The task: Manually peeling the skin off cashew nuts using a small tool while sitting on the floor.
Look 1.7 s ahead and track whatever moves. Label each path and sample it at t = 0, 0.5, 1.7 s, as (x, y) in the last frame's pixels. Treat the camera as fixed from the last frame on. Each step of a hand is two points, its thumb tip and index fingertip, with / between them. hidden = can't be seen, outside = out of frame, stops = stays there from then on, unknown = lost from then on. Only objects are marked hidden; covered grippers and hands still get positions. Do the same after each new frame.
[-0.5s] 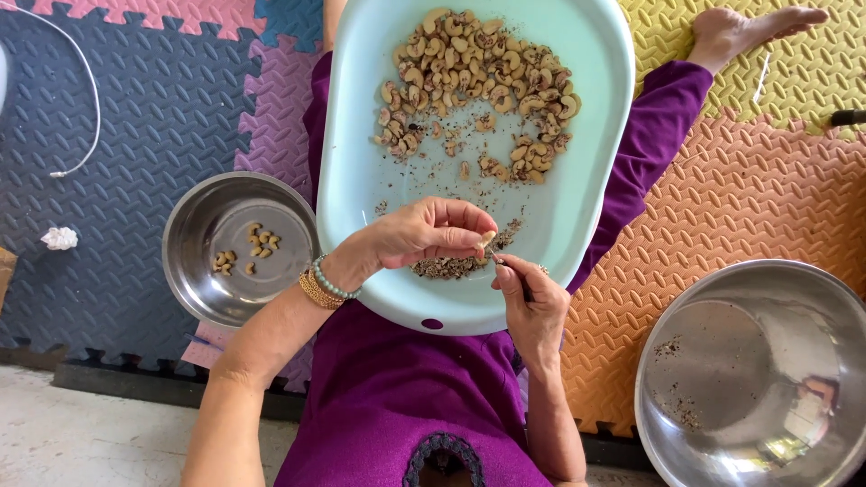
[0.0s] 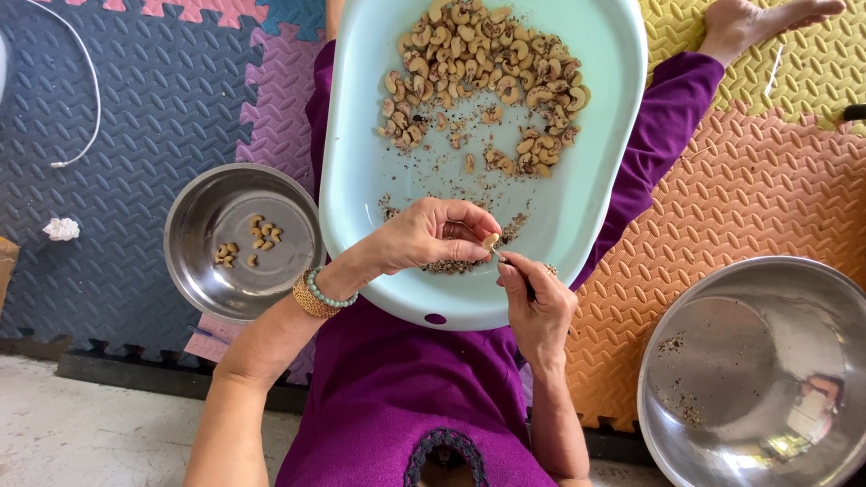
cashew nut: (491, 239) (487, 242) (474, 250)
left hand: (481, 255)/(496, 230) (480, 255)/(493, 233) (467, 257)/(480, 242)

